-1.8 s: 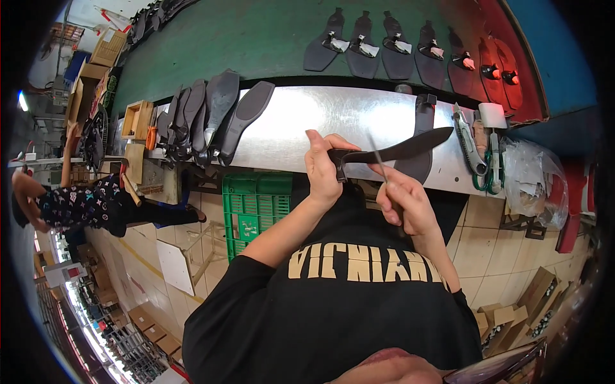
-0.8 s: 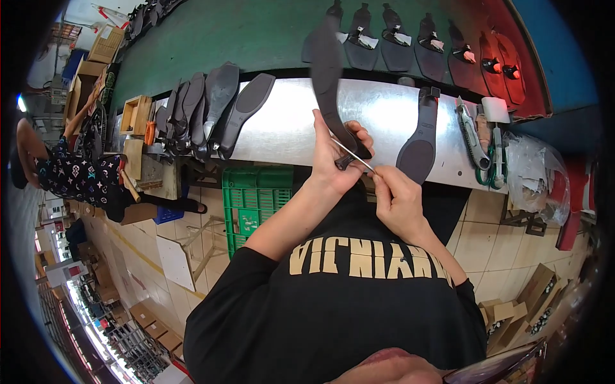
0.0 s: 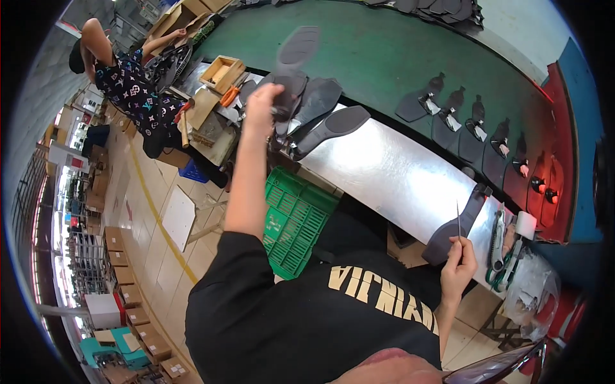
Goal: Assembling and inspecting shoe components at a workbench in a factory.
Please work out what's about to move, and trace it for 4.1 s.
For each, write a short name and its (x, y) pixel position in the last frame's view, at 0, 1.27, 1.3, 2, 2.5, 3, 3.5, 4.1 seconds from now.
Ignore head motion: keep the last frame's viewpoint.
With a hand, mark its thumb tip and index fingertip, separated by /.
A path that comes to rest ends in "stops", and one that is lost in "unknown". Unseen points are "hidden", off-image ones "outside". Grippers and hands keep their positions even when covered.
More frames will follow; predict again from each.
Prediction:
black shoe sole with heel: (420, 100) (429, 89) (438, 96) (443, 245) (428, 258) (432, 248) (436, 250) (435, 257)
thin metal awl with wooden handle: (459, 235) (486, 241) stops
left hand: (280, 85)/(287, 88) (420, 99)/(422, 90) (426, 100)/(428, 91) (417, 226)/(430, 214) (404, 237)/(420, 222) (415, 229)/(429, 211) (414, 231)/(430, 218) (406, 229)/(424, 223)
right hand: (459, 242)/(453, 241) (483, 239)/(493, 223) (480, 239)/(490, 223) (436, 265)/(460, 256) (420, 273)/(442, 253) (426, 260)/(443, 240) (431, 255)/(446, 233) (427, 260)/(442, 237)

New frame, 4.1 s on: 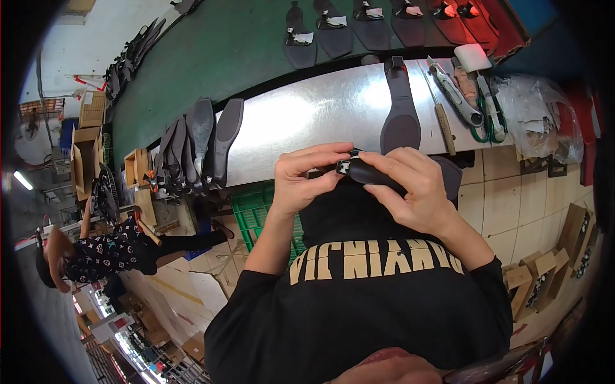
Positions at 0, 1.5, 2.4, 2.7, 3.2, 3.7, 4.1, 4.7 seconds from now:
black shoe sole with heel: (389, 175) (387, 168) (377, 172) (385, 176) (384, 175) (385, 178) (361, 160) (332, 104)
left hand: (336, 173)/(345, 155) (344, 169)/(351, 146) (341, 168)/(350, 146) (336, 165)/(350, 150) (344, 175)/(353, 168) (351, 171)/(352, 170) (301, 150)/(306, 147) (301, 138)/(309, 140)
right hand: (379, 187)/(371, 155) (370, 180)/(368, 173) (362, 188)/(366, 180) (371, 183)/(368, 169) (370, 182)/(370, 164) (366, 180)/(368, 172) (423, 115)/(423, 99) (404, 148)/(394, 120)

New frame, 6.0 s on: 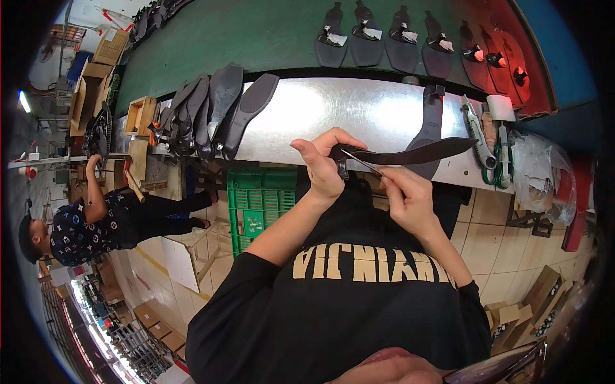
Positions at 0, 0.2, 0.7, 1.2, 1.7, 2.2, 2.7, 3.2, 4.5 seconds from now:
black shoe sole with heel: (404, 156) (402, 153) (339, 115) (337, 100) (350, 111) (366, 117) (320, 99) (320, 115) hidden
thin metal awl with wooden handle: (379, 172) (369, 183) (373, 170) (365, 179) (364, 173) (381, 166) (400, 159) (388, 166) (455, 128)
left hand: (286, 145)/(357, 151) (279, 132)/(351, 144) (315, 119)/(349, 143) (320, 113)/(353, 137) (332, 117)/(367, 120) (351, 129)/(380, 127) (364, 139)/(361, 113) (371, 152)/(363, 120) (244, 71)/(236, 60)
right hand: (386, 180)/(378, 171) (378, 190)/(372, 183) (382, 177)/(385, 177) (368, 191)/(372, 191) (369, 182)/(371, 142) (370, 164)/(369, 147) (404, 166)/(402, 132) (392, 170)/(391, 136) (455, 139)/(454, 117)

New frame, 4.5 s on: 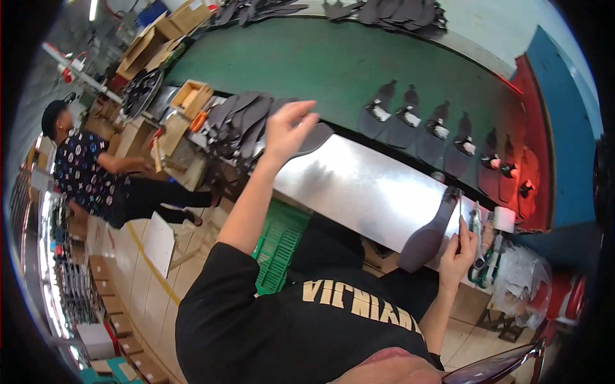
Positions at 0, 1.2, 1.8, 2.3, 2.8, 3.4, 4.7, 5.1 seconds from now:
black shoe sole with heel: (377, 111) (421, 229) (404, 250) (403, 251) (399, 254) (395, 256) stops
left hand: (313, 116)/(309, 102) (397, 214)/(405, 202) (388, 229)/(400, 212) (387, 233)/(399, 215) (380, 238)/(395, 225) (372, 239)/(392, 226) (382, 234)/(398, 220) (382, 231)/(397, 219)
right hand: (457, 237)/(463, 219) (452, 236)/(455, 213) (404, 260)/(422, 238) (403, 260)/(417, 238) (401, 263)/(415, 236) (401, 261)/(412, 240) (391, 262)/(398, 250) (390, 258)/(400, 251)

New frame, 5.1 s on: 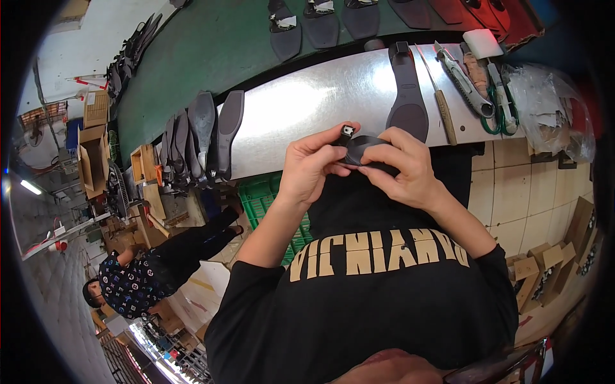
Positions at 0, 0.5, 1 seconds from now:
left hand: (339, 148)/(348, 124) (340, 147)/(354, 140) (350, 151)/(357, 148)

